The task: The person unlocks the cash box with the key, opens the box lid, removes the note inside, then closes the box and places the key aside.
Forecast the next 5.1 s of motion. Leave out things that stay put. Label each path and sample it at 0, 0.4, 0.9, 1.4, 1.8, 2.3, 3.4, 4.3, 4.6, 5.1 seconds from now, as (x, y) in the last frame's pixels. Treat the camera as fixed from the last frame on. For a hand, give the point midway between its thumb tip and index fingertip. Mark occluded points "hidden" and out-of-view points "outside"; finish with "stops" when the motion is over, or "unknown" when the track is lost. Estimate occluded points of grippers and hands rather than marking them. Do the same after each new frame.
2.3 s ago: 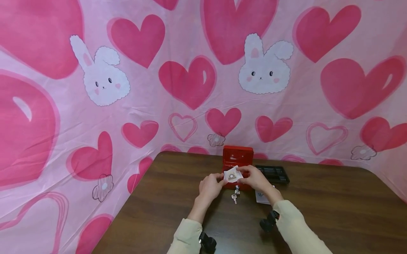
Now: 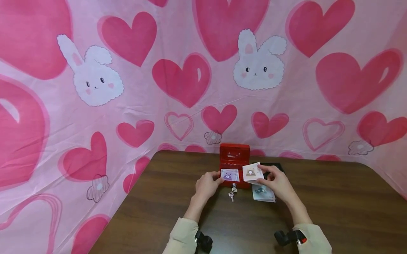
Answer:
beige folded banknote: (252, 173) (262, 172) (274, 175) (287, 183) (286, 190) stops
right hand: (259, 173) (267, 174) (280, 177) (292, 185) (292, 189) (288, 191) (274, 179) (263, 177) (256, 175) (247, 176)

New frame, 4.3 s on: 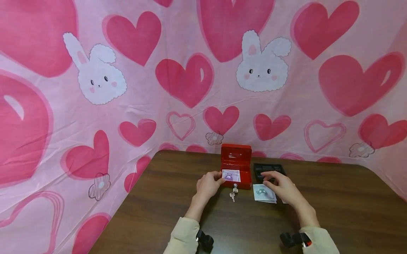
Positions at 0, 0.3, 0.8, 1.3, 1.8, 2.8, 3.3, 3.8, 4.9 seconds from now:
purple folded banknote: (231, 176) (231, 176) (231, 176) (231, 176) (231, 176) (230, 175) (230, 174) (235, 168) (245, 178)
right hand: (264, 179) (257, 177) (248, 178) (242, 173) (239, 174) (235, 176) (237, 172) (244, 166) (253, 175)

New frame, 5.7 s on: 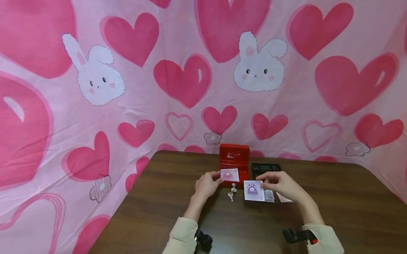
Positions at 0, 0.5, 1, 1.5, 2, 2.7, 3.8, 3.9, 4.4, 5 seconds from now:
purple folded banknote: (254, 190) (264, 203) (268, 211) (273, 208) stops
right hand: (261, 184) (268, 195) (272, 205) (274, 201) (270, 191) (257, 185) (243, 171) (242, 172) (240, 174) (237, 176)

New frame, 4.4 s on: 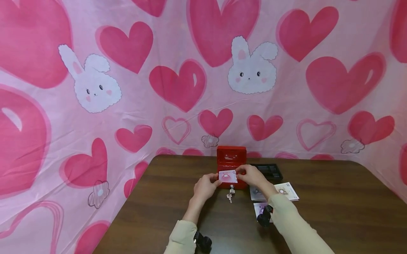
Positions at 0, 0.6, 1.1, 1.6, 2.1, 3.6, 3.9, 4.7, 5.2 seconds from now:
pink folded banknote: (228, 176) (227, 176) (226, 175) (228, 172) (231, 167) (253, 173) (258, 177) (284, 196) (293, 211)
right hand: (236, 176) (234, 178) (231, 175) (234, 171) (239, 166) (263, 170) (267, 174) (292, 190) (300, 206)

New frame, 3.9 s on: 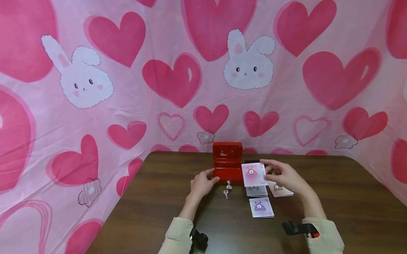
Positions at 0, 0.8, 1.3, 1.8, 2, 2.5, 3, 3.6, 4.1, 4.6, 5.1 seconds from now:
pink folded banknote: (254, 174) (281, 193) (290, 207) stops
black coin tray: (252, 162) (252, 162) (252, 162) (252, 162) (252, 162) (252, 162) (252, 162) (252, 162) (259, 168) stops
right hand: (263, 171) (287, 187) (295, 202) (295, 188) (290, 183) (283, 175) (276, 170) (276, 174) (275, 178) stops

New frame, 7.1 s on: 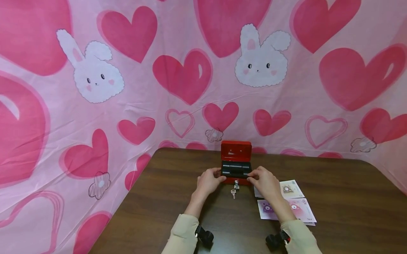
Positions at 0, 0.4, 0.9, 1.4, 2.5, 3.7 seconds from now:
left hand: (224, 174) (224, 174) (222, 172) (222, 159) (223, 157) (223, 170)
right hand: (249, 179) (249, 180) (252, 175) (255, 158) (252, 160) (253, 172)

